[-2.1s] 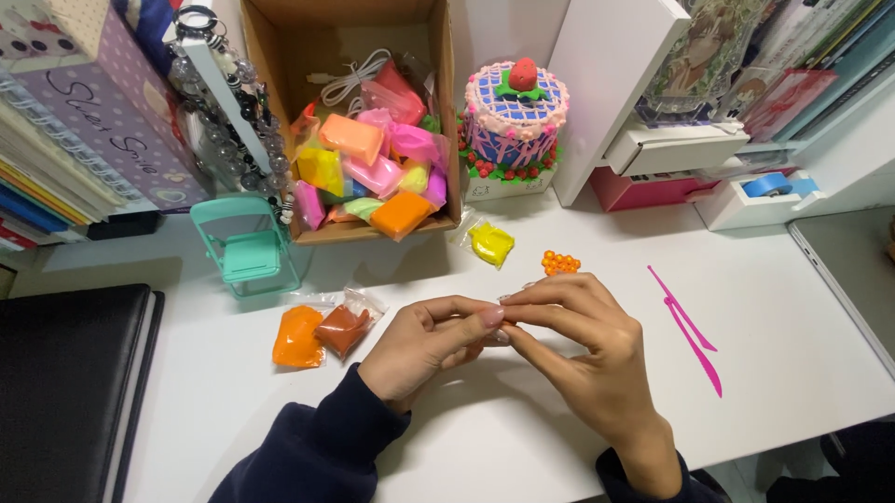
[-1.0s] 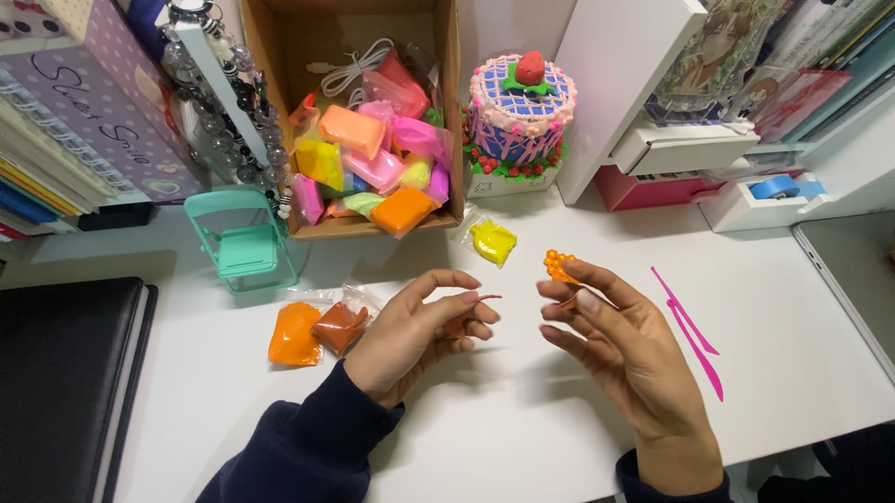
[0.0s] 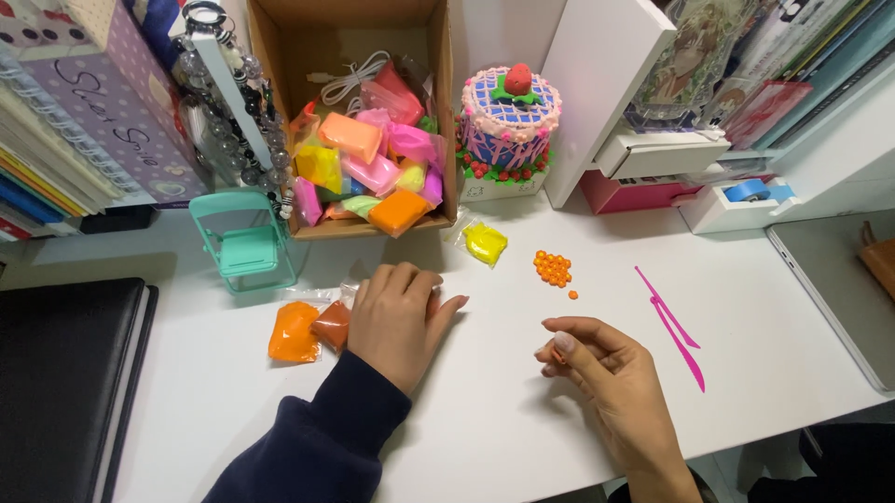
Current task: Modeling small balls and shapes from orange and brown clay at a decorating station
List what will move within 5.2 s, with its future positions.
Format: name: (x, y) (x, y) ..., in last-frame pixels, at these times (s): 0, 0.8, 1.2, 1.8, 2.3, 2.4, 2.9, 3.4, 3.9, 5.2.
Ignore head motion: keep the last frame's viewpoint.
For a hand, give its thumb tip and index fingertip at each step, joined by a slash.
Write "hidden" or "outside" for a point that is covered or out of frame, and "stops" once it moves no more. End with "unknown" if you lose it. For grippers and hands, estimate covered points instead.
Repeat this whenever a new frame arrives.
small brown clay ball: (558, 354) (516, 351) (491, 349) (484, 362) (482, 365) (482, 366) (480, 369) hidden hidden (547, 327)
left hand: (463, 301)/(435, 288) (424, 268)/(493, 235) (414, 264)/(484, 236) (407, 262)/(478, 235) (410, 265)/(486, 239) (408, 266)/(482, 238) (403, 263)/(480, 236) (399, 262)/(478, 231) (405, 262)/(487, 232) (469, 309)/(457, 274)
right hand: (559, 341)/(546, 326) (495, 397)/(493, 344) (486, 427)/(511, 331) (498, 463)/(515, 372) (498, 490)/(512, 401) (517, 488)/(523, 409) (545, 448)/(537, 369) (532, 464)/(516, 400) (499, 398)/(508, 366) (541, 336)/(567, 280)

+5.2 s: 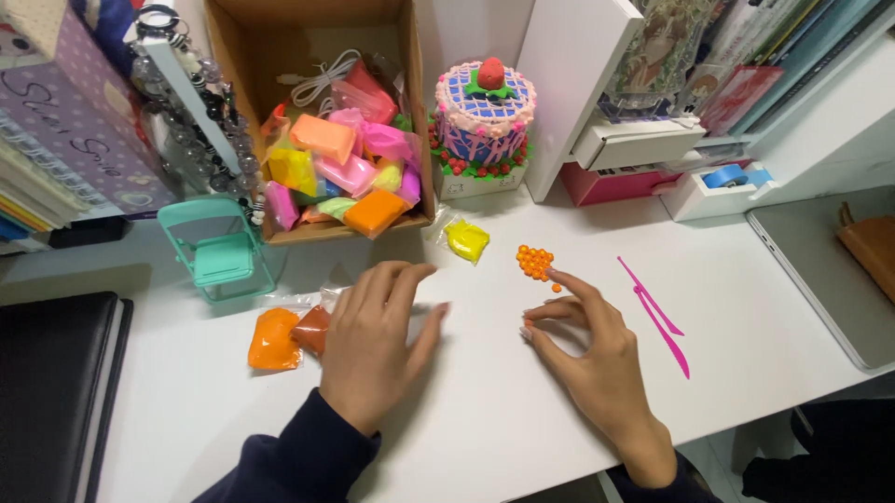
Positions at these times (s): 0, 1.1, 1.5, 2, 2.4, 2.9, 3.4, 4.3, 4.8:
brown clay lump: hidden (486, 333) (486, 341) (489, 349) (484, 353) (466, 328) (507, 270) (455, 258) (440, 252)
small brown clay ball: hidden hidden hidden hidden hidden (573, 334) (459, 370) (442, 368) (433, 367)
left hand: (449, 308)/(435, 274) (472, 321)/(497, 316) (487, 342)/(493, 334) (488, 344)/(497, 335) (491, 349)/(490, 342) (475, 331)/(476, 321) (389, 255)/(481, 236) (338, 263)/(423, 227) (318, 258)/(400, 230)
right hand: (524, 332)/(547, 275) (500, 357)/(508, 314) (486, 358)/(502, 330) (498, 358)/(500, 348) (482, 372)/(494, 346) (583, 328)/(580, 327) (503, 411)/(463, 360) (415, 458)/(419, 351) (444, 457)/(440, 361)

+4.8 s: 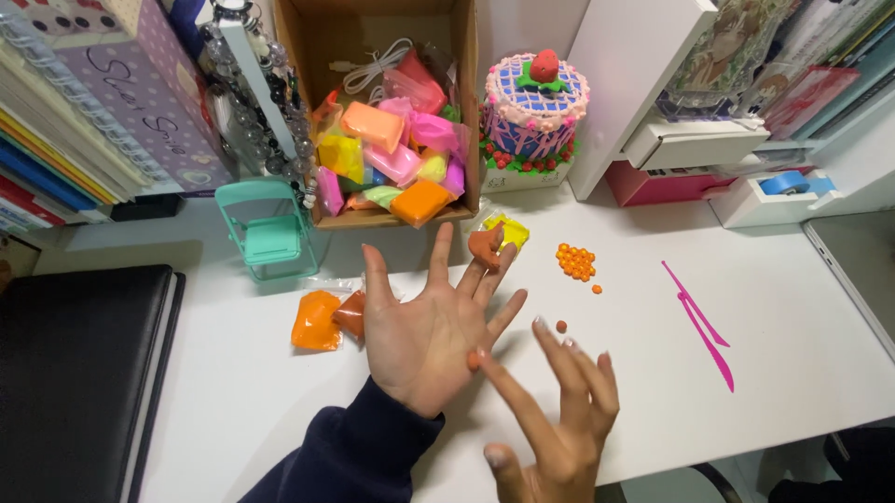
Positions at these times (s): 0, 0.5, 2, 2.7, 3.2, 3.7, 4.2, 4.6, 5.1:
brown clay lump: (485, 246) (495, 251) (499, 266) stops
small brown clay ball: (474, 361) hidden (444, 359) (451, 355) (455, 355) (458, 354) (463, 354) (463, 351) (559, 330)
left hand: (365, 244)/(445, 222) (374, 244)/(461, 219) (385, 253)/(468, 228) (383, 257)/(467, 228) (386, 256)/(472, 227) (383, 255)/(466, 225) (384, 253)/(469, 224) (389, 251)/(468, 225) (399, 252)/(472, 235)
right hand: (486, 451)/(482, 355) (472, 444)/(467, 352) (440, 429)/(457, 374) (478, 475)/(491, 371) (460, 474)/(479, 355) (474, 471)/(495, 357) (480, 385)/(518, 334) (459, 362)/(521, 306) (553, 340)/(626, 292)

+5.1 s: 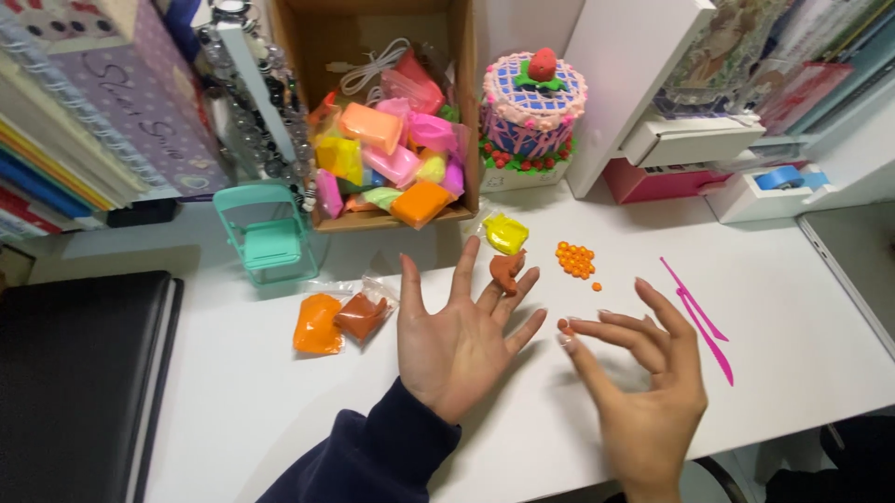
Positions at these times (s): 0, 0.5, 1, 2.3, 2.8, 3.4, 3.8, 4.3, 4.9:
brown clay lump: (506, 271) (518, 274) (518, 272) (520, 275) (521, 275) (521, 275) (553, 317) (565, 324) (565, 328)
left hand: (403, 254)/(475, 235) (421, 251)/(493, 233) (420, 249)/(496, 231) (428, 249)/(499, 234) (430, 249)/(500, 234) (430, 249)/(501, 234) (544, 300)/(539, 283) (557, 320)/(565, 308) (552, 309)/(563, 314)
right hand: (559, 339)/(631, 289) (575, 340)/(603, 302) (573, 333)/(594, 301) (591, 339)/(590, 307) (589, 334)/(591, 307) (587, 335)/(592, 309) (593, 336)/(601, 297) (582, 342)/(581, 311) (577, 336)/(572, 315)

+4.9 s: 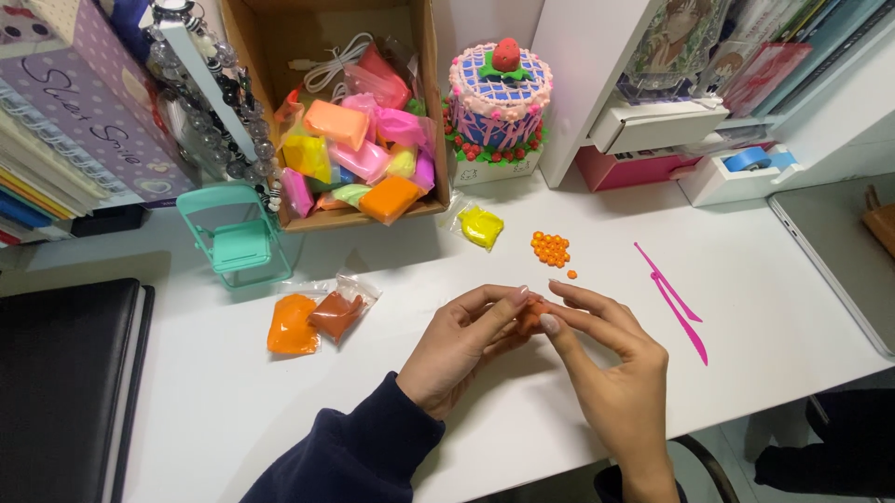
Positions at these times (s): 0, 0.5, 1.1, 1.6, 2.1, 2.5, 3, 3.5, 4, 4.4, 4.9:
brown clay lump: (534, 314) (548, 322) (549, 325) (546, 338) (544, 335) (537, 330) (547, 341) (511, 295) (504, 262) (495, 256) (485, 230)
small brown clay ball: hidden hidden hidden hidden hidden hidden hidden (581, 324) (447, 347) hidden hidden
left hand: (521, 297)/(533, 301) (538, 318)/(554, 307) (548, 334)/(556, 326) (550, 347)/(559, 329) (545, 345)/(546, 327) (542, 332)/(539, 324) (543, 334)/(540, 309) (491, 274)/(518, 269) (403, 243)/(487, 230) (388, 240)/(475, 230) (370, 226)/(459, 199)
right hand: (545, 322)/(540, 301) (546, 334)/(540, 306) (558, 339)/(558, 309) (556, 355)/(553, 317) (552, 349)/(551, 321) (554, 340)/(552, 327) (552, 344)/(549, 326) (571, 330)/(571, 299) (448, 350)/(448, 328) (416, 441)/(423, 330) (416, 436)/(440, 316)

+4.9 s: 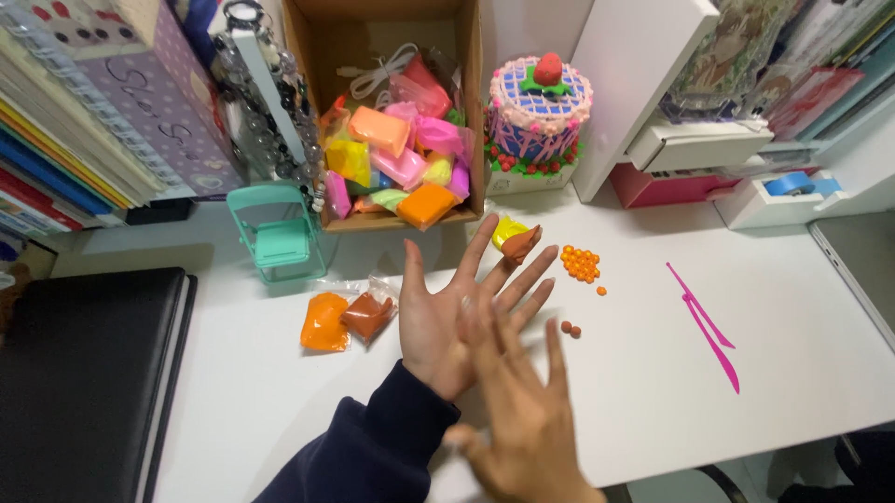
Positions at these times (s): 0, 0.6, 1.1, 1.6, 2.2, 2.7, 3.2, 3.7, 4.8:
brown clay lump: (520, 245) (481, 160) (491, 199) (494, 203) (515, 214) (513, 215) (511, 216) (511, 220) (516, 224)
left hand: (408, 235)/(495, 212) (363, 176)/(460, 136) (367, 205)/(460, 165) (378, 214)/(467, 175) (392, 219)/(515, 201) (392, 222)/(513, 207) (392, 220)/(516, 206) (397, 226)/(510, 213) (406, 220)/(519, 212)
right hand: (447, 446)/(473, 328) (481, 401)/(442, 307) (474, 406)/(433, 312) (518, 411)/(474, 323) (509, 385)/(474, 306) (519, 422)/(485, 355) (542, 368)/(520, 299) (501, 439)/(462, 362) (495, 323)/(531, 267)

